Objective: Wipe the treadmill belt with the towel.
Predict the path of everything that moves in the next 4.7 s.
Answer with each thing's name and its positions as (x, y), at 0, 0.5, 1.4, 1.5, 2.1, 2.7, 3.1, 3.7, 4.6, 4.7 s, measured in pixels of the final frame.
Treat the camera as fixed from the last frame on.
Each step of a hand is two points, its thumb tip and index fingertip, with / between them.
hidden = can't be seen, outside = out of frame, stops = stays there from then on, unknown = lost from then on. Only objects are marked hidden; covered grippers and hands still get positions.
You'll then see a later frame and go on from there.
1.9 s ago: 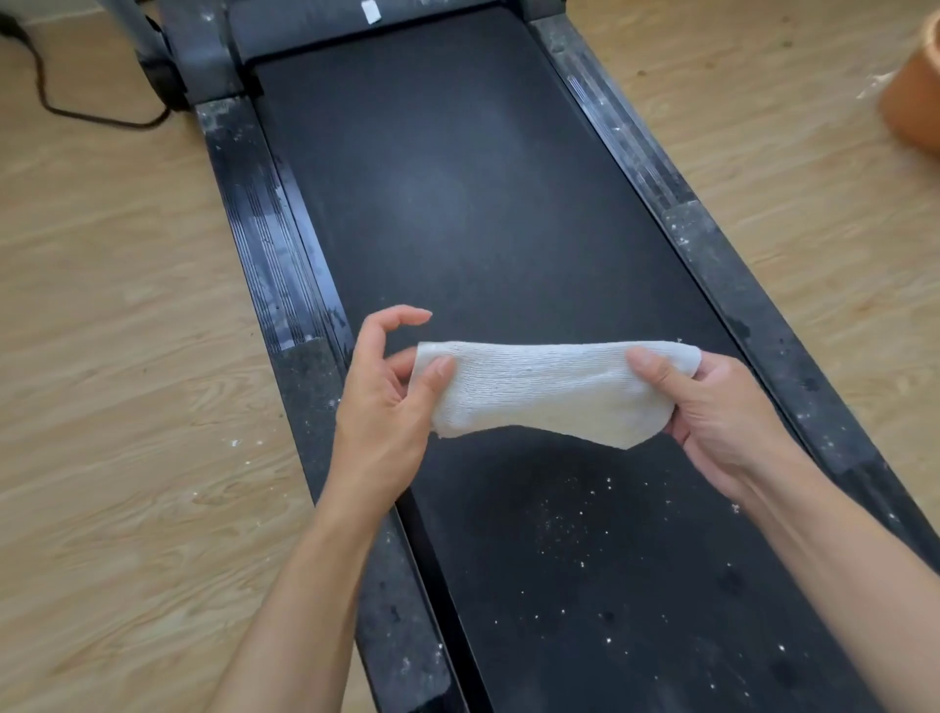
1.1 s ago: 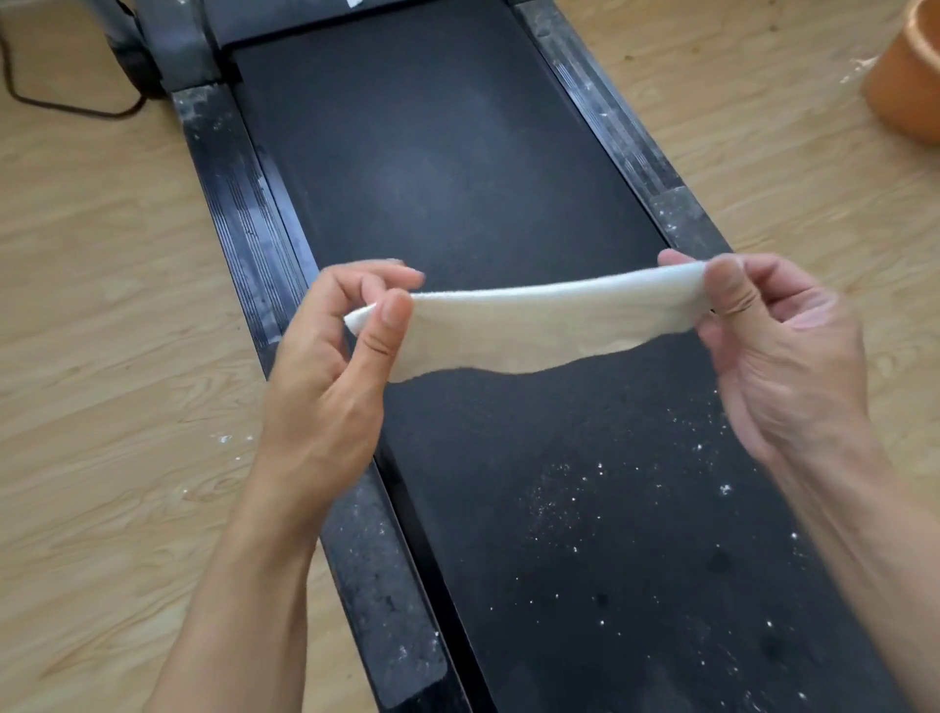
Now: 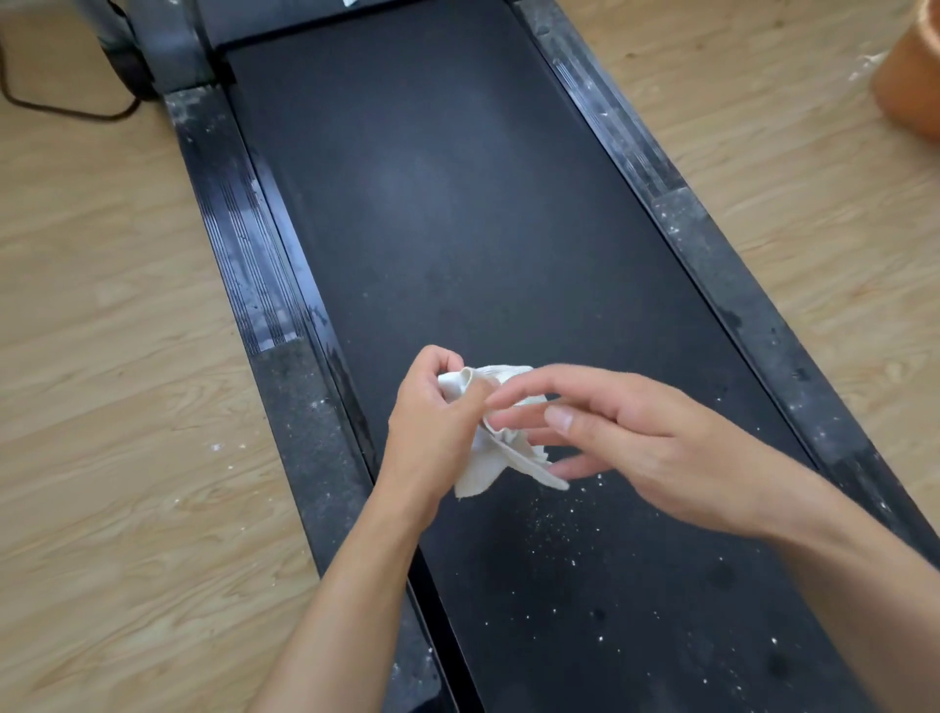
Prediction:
white towel: (492, 434) (515, 417) (413, 372) (424, 458) (415, 500) (434, 452) (480, 555) (430, 412) (599, 668) (609, 676)
left hand: (496, 372)/(462, 388) (482, 354)/(458, 355) (425, 528)/(357, 436) (426, 531)/(359, 438) (422, 544)/(363, 440) (398, 503)/(353, 430) (373, 502)/(353, 435) (365, 492)/(345, 428) (457, 564)/(358, 435) (457, 563)/(358, 436)
right hand: (553, 411)/(494, 413) (527, 387)/(489, 385) (425, 430)/(411, 414) (432, 528)/(426, 498) (463, 508)/(450, 467) (387, 472)/(390, 410) (430, 585)/(434, 511) (394, 431)/(387, 375) (560, 689)/(548, 605) (573, 706)/(562, 620)

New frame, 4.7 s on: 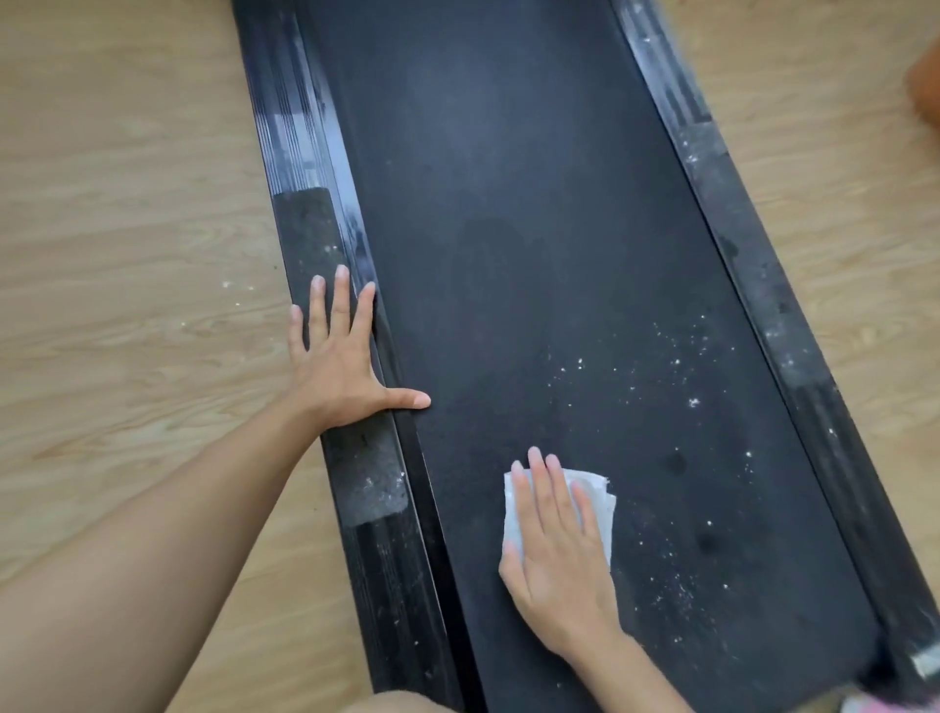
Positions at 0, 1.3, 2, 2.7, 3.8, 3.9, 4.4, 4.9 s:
white towel: (560, 522) (635, 482) (678, 488) (687, 514) (703, 273) (743, 386) (675, 221) (687, 432)
left hand: (440, 397)/(365, 277) (418, 323)/(351, 279) (454, 380)/(358, 284) stops
right hand: (523, 543)/(525, 474) (599, 497)/(595, 429) (634, 505)/(632, 441) (642, 537)/(639, 473) (643, 285)/(669, 233) (683, 402)/(704, 343) (622, 215)/(650, 178) (676, 408)/(669, 386)

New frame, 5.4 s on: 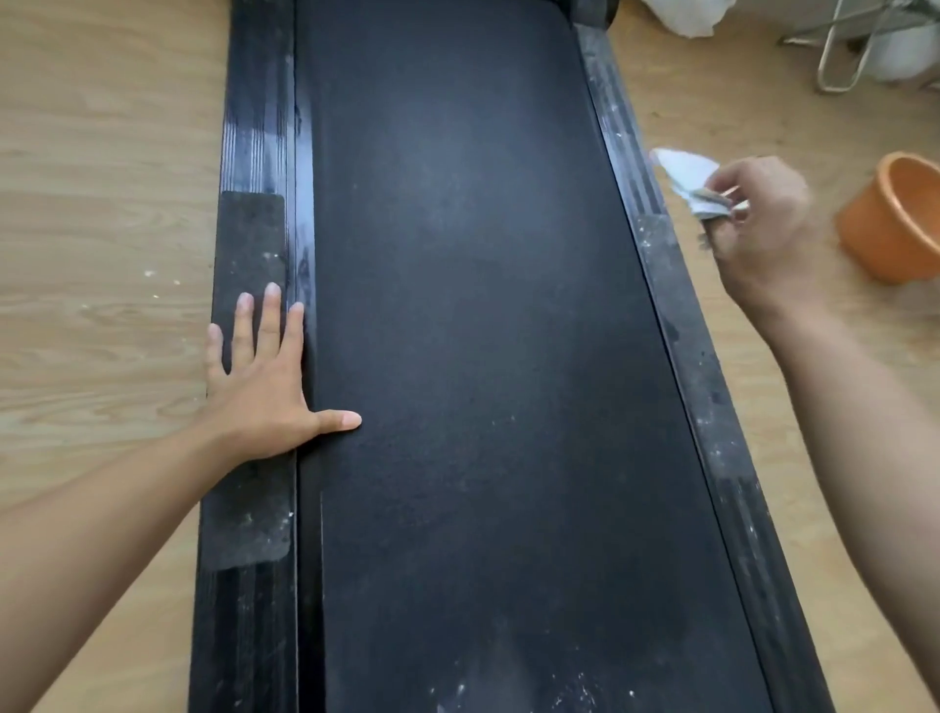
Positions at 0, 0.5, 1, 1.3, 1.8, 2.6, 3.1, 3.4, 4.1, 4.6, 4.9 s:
white towel: (696, 184) (618, 302) (355, 260) (561, 293) (381, 312) (427, 371) (658, 384) (447, 418) (575, 459) (602, 437) (649, 494)
left hand: (371, 417)/(295, 301) (368, 413)/(291, 296) (365, 407)/(275, 286) (366, 409)/(282, 288) (327, 416)/(270, 288) (269, 476)/(266, 308) stops
right hand: (718, 215)/(709, 203) (577, 300)/(595, 271) (303, 278)/(311, 233) (534, 296)/(542, 260) (318, 334)/(342, 280) (373, 385)/(400, 330) (632, 393)/(650, 357) (393, 429)/(423, 367) (529, 454)/(567, 411) (563, 451)/(566, 396) (601, 478)/(634, 442)

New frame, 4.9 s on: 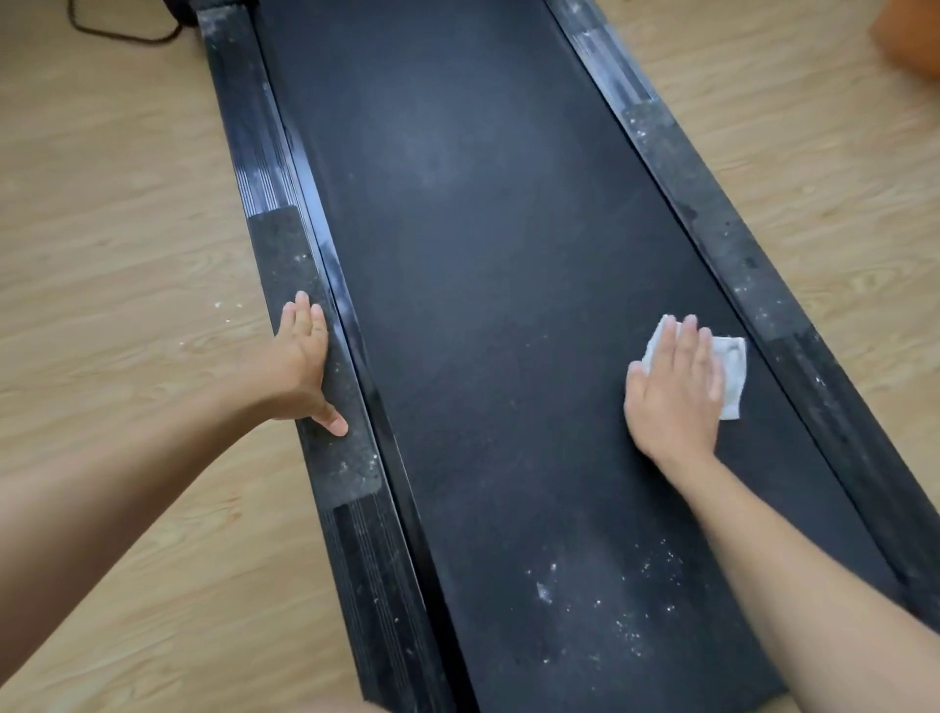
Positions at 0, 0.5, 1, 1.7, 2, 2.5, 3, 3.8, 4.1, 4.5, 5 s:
white towel: (695, 370) (511, 390) (725, 378) (518, 509) (539, 508) (534, 518) (528, 552) (602, 508) (566, 486) (542, 500) (452, 610)
left hand: (348, 431)/(307, 301) (353, 423)/(308, 303) (363, 414)/(303, 300) (484, 522)/(498, 530) (574, 545)/(523, 516) (500, 489)/(475, 504) (544, 449)/(512, 441) (571, 493)/(572, 444) (548, 478)/(475, 423) (530, 492)/(490, 483) (404, 591)/(377, 588)
right hand: (643, 368)/(670, 328) (482, 411)/(471, 364) (718, 392)/(727, 370) (517, 467)/(495, 451) (535, 478)/(514, 455) (604, 513)/(550, 480) (565, 591)/(556, 578) (614, 491)/(558, 484) (624, 451)/(586, 447) (588, 430)/(601, 439) (521, 552)/(491, 490)

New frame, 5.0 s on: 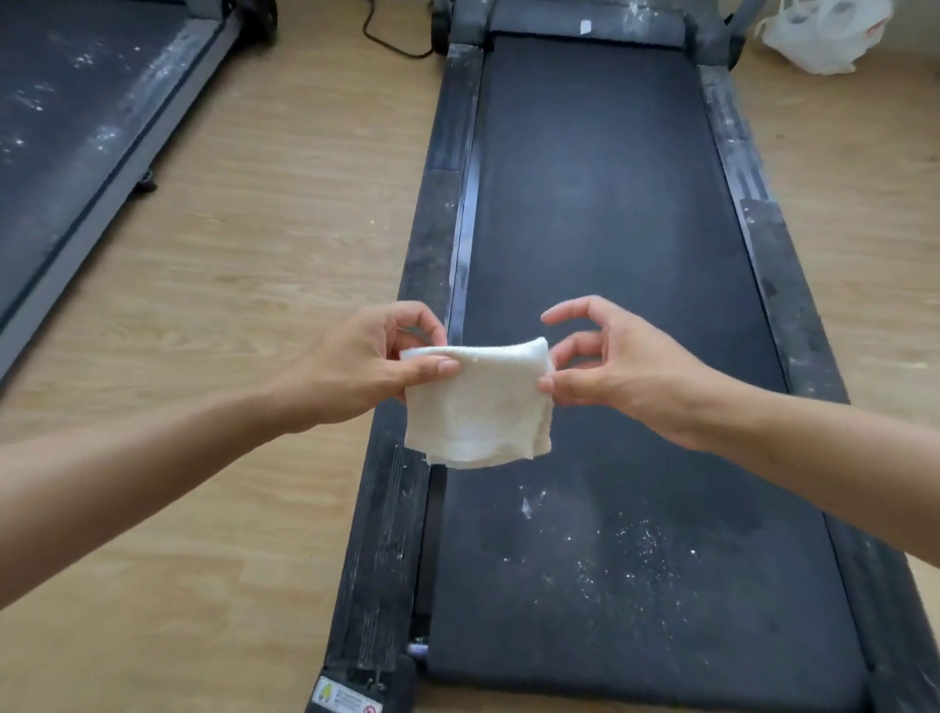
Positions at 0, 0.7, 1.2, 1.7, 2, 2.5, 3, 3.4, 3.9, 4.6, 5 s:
white towel: (479, 403) (488, 390) (496, 359) (506, 338) (486, 587) (552, 320) (563, 382) (563, 649) (621, 390) (661, 428) (698, 375)
left hand: (458, 365)/(439, 360) (389, 409)/(400, 384) (404, 424)/(397, 372) (380, 470)/(408, 395) (393, 460)/(421, 395) (442, 528)/(421, 402) (382, 562)/(395, 430) (405, 567)/(397, 437) (391, 569)/(395, 440) (390, 588)/(396, 434) (367, 606)/(386, 445)
right hand: (544, 386)/(541, 339) (504, 406)/(482, 374) (456, 367)/(475, 324) (476, 340)/(487, 305) (448, 612)/(451, 536) (521, 317)/(541, 286) (527, 379)/(537, 342) (518, 708)/(517, 603) (577, 399)/(592, 352) (614, 434)/(630, 384) (655, 373)/(674, 337)

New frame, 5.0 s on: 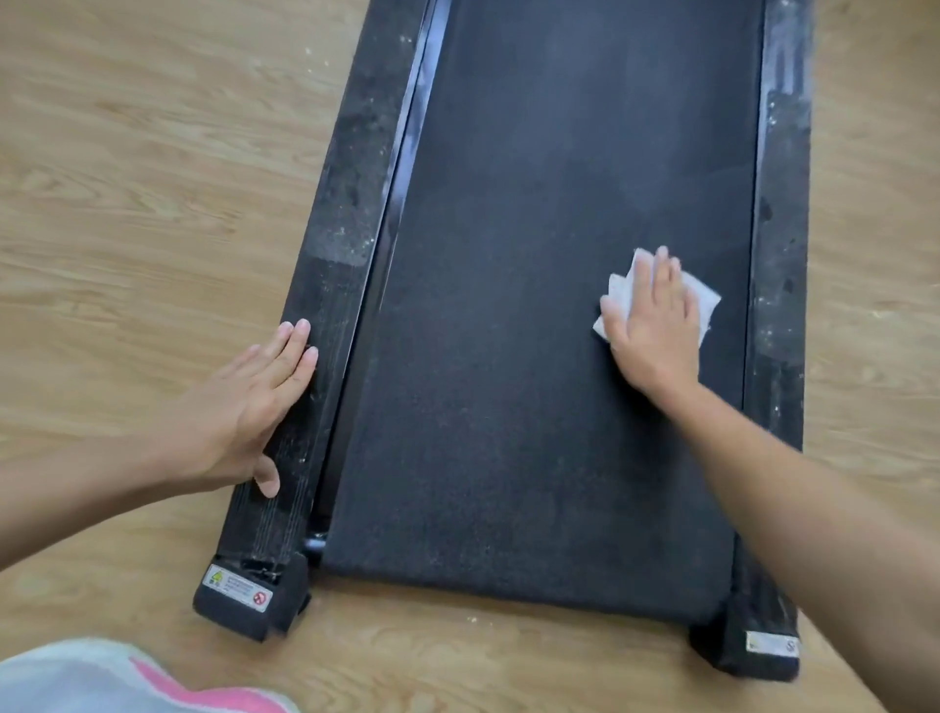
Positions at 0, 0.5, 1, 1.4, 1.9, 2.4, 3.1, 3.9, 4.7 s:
white towel: (658, 303) (633, 534) (690, 456) (702, 337) (594, 506) (552, 491) (691, 354) (600, 458) (769, 140)
left hand: (267, 504)/(298, 343) (302, 492)/(298, 334) unknown
right hand: (611, 295)/(643, 256) (584, 538)/(602, 475) (641, 449)/(678, 398) (665, 327)/(693, 289) (542, 504)/(563, 445) (496, 507)/(518, 439) (646, 342)/(685, 305) (597, 446)/(616, 382) (773, 143)/(800, 131)

